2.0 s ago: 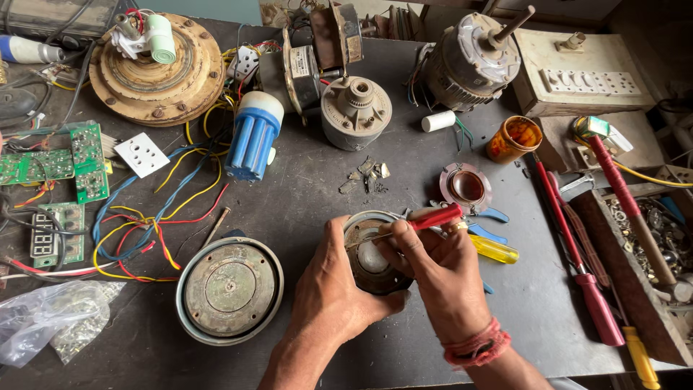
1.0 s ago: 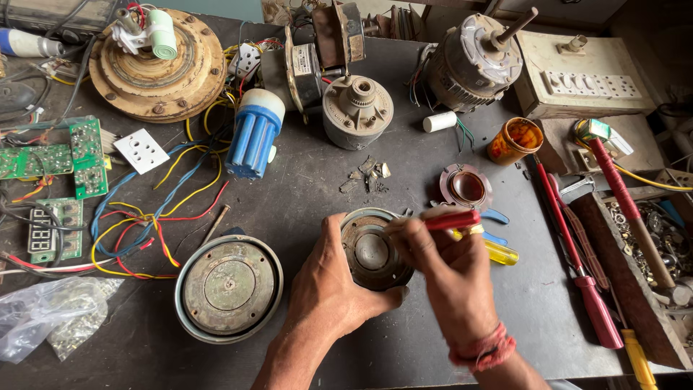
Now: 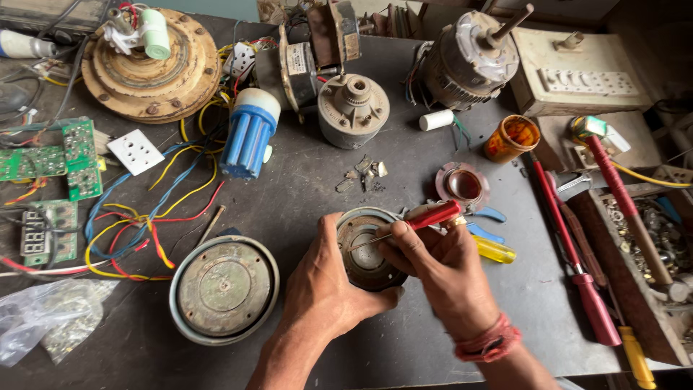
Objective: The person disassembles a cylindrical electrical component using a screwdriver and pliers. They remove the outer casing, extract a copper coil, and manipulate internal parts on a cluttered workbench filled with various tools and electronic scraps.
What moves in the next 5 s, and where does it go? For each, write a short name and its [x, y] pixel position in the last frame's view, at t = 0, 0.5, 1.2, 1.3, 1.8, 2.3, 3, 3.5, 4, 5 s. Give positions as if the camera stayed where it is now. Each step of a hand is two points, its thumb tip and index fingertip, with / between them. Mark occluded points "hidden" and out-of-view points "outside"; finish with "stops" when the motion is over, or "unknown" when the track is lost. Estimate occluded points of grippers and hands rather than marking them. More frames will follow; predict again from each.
small red-handled screwdriver: [416, 222] [446, 225] [457, 222] [451, 223] [447, 230] [443, 249] [425, 263] [424, 275] hidden hidden
round metal housing with ringed centre recess: [369, 249] [366, 240] [366, 241] [367, 240] [366, 242] [365, 239] [359, 232] [365, 235] [356, 245] [357, 249]
left hand: [397, 296]/[342, 213] [393, 278]/[338, 205] [390, 279]/[338, 204] [390, 277]/[339, 206] [390, 280]/[339, 205] [395, 277]/[337, 205] [394, 267]/[313, 200] [397, 259]/[347, 184] [390, 283]/[333, 207] [390, 291]/[337, 207]
right hand: [404, 230]/[402, 226] [440, 231]/[439, 217] [444, 230]/[448, 216] [435, 231]/[439, 219] [434, 238]/[436, 228] [422, 248]/[443, 242] [415, 265]/[420, 244] [408, 268]/[408, 255] [400, 284]/[412, 291] [403, 285]/[420, 302]

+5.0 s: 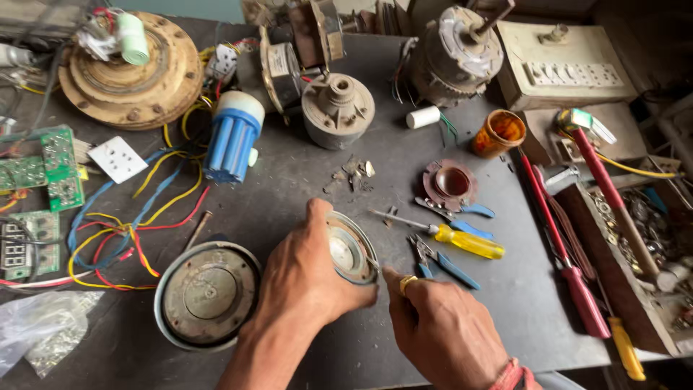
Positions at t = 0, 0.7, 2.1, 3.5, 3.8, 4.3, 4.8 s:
round metal housing with ringed centre recess: [346, 249] [342, 250] [344, 255] [337, 259] stops
left hand: [380, 289]/[326, 208] [369, 290]/[321, 206] [365, 299]/[326, 212] [315, 203]/[322, 194] stops
right hand: [393, 283]/[409, 299] [387, 283]/[388, 279] [380, 273]/[394, 290] [368, 291]/[383, 312] [365, 272]/[377, 293] [366, 283]/[371, 292] [366, 285]/[382, 308]

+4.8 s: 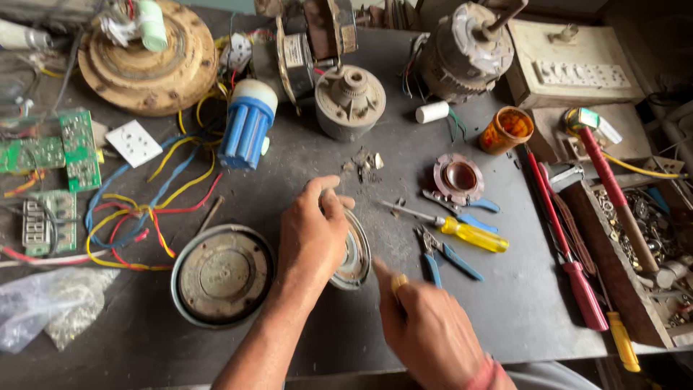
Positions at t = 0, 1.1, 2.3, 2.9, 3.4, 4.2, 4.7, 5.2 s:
small red-handled screwdriver: hidden hidden hidden hidden hidden [454, 240] [444, 253] [428, 276]
round metal housing with ringed centre recess: [351, 250] [355, 251] [361, 258] [362, 259] [365, 256] [361, 250] [359, 246] [354, 256]
left hand: [333, 191]/[336, 180] [335, 193]/[341, 186] [340, 200]/[335, 179] [345, 202]/[343, 179] [349, 204]/[348, 185] [361, 187]/[365, 151] [346, 190]/[336, 159] [350, 205]/[339, 196]
right hand: [378, 273]/[393, 296] [378, 274]/[385, 286] [386, 267]/[394, 278] [391, 278]/[399, 289] [394, 275]/[412, 292] [436, 236]/[435, 223] [422, 253]/[411, 237] [406, 270]/[389, 238]

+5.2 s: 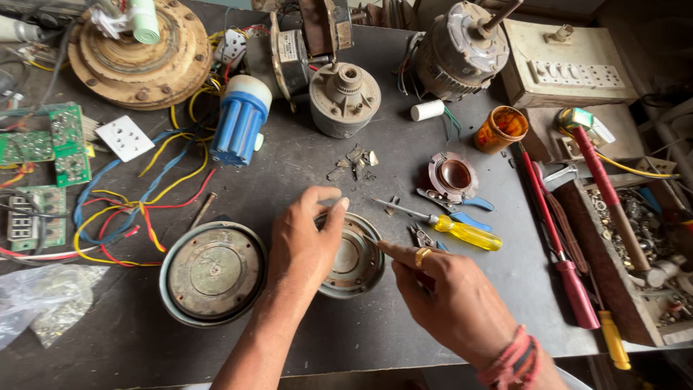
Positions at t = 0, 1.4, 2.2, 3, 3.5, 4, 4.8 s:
small red-handled screwdriver: [420, 275] [373, 271] [371, 263] [365, 262] [361, 261] stops
left hand: [344, 203]/[333, 195] [336, 210]/[333, 201] [340, 213]/[338, 208] [342, 215]/[338, 209] [342, 216]/[337, 211] stops
right hand: [399, 269]/[382, 237] [377, 279]/[364, 252] [376, 278]/[368, 262] [373, 274]/[359, 245] [370, 278]/[354, 248] [371, 276]/[361, 252] [369, 273]/[358, 246]

